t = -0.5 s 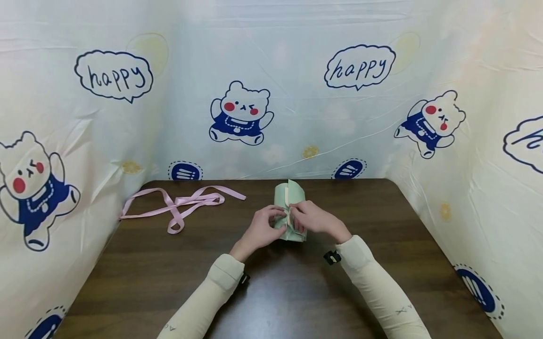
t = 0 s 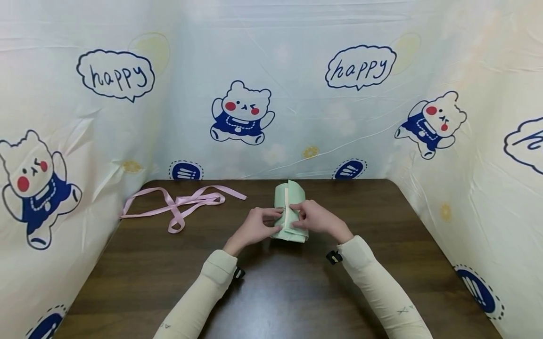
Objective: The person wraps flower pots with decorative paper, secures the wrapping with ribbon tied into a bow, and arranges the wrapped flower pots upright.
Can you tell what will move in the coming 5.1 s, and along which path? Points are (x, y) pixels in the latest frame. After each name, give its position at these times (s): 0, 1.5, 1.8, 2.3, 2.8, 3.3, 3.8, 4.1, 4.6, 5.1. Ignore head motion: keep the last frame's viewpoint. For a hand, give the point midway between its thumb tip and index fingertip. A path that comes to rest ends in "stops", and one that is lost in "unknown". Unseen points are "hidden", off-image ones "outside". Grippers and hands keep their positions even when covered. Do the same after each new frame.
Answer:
pink ribbon: (178, 202) (178, 202) (178, 202) (178, 202) (179, 202) (178, 206) (182, 207) (191, 206) (197, 206) (198, 205)
left hand: (276, 222) (273, 223) (272, 223) (237, 191) (208, 187) (207, 190) (223, 184) (262, 171) (270, 177) (280, 209)

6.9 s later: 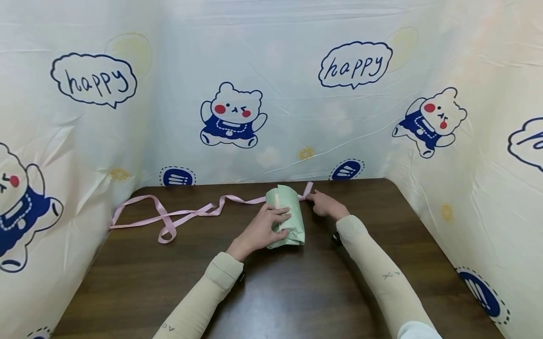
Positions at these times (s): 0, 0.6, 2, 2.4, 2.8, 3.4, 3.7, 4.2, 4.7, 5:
flower pot wrapped in green paper: (286, 216) (286, 216) (285, 216) (285, 216) (285, 216) (281, 214) (279, 214) (279, 195) (284, 191) (284, 191)
pink ribbon: (193, 213) (229, 208) (258, 201) (261, 202) (253, 202) stops
left hand: (282, 222) (282, 222) (283, 223) (282, 223) (280, 225) (276, 228) (274, 227) (274, 207) (278, 199) (278, 200)
right hand: (303, 201) (347, 206) (376, 218) (347, 210) (287, 218) (278, 222) (275, 222) (275, 202) (280, 194) (279, 196)

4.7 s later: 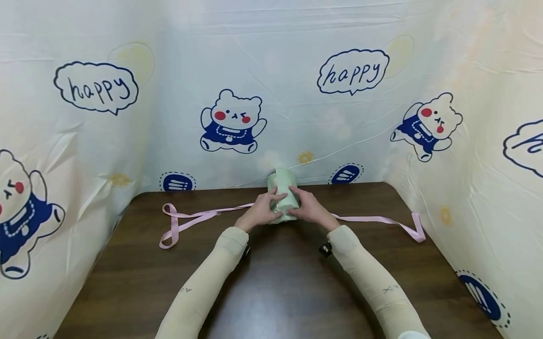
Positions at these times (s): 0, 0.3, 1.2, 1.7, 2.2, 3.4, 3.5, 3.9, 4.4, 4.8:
flower pot wrapped in green paper: (283, 195) (283, 195) (279, 221) (278, 233) stops
pink ribbon: (249, 205) (249, 205) (249, 205) (249, 205) (249, 205) (254, 234) (254, 235) (253, 233) (254, 233) (309, 241)
left hand: (278, 203) (278, 204) (272, 232) (272, 244) (265, 240) (183, 237) (186, 237) (218, 223) (263, 196) (313, 188)
right hand: (279, 198) (279, 200) (273, 228) (272, 241) stops

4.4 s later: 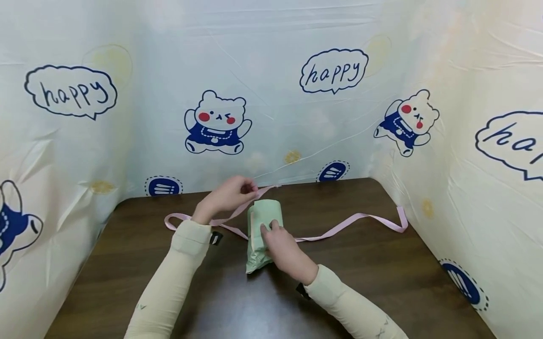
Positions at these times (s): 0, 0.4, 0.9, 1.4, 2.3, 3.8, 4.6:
pink ribbon: (241, 234) (296, 239) (296, 235) (287, 215) (274, 209) (279, 209) (286, 214)
left hand: (250, 197) (299, 187) (302, 189) (254, 224) (261, 241) stops
right hand: (255, 241) (257, 243) (259, 239) (257, 238) (274, 218) (324, 192) (324, 230)

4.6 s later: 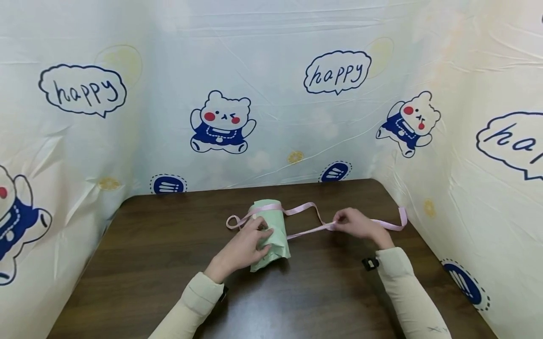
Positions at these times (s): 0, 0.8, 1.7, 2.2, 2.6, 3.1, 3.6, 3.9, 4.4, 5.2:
pink ribbon: (288, 213) (296, 224) (265, 208) (266, 214) (266, 214) (264, 214) (263, 213) (261, 216) stops
left hand: (265, 238) (264, 240) (265, 242) (262, 245) (254, 239) (241, 219) (227, 215) (193, 209) (158, 215) (173, 228)
right hand: (326, 229) (344, 181) (241, 186) (269, 236) (263, 243) stops

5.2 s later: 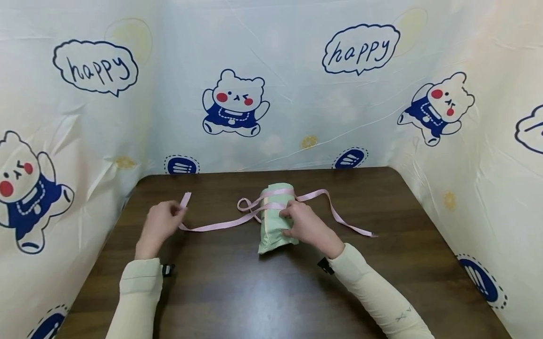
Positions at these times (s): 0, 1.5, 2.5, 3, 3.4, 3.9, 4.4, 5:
left hand: (185, 210) (272, 224) (270, 227) (269, 226) stops
right hand: (273, 228) (280, 196) (312, 228) (292, 210) (277, 214) (301, 233) (285, 224) (283, 217)

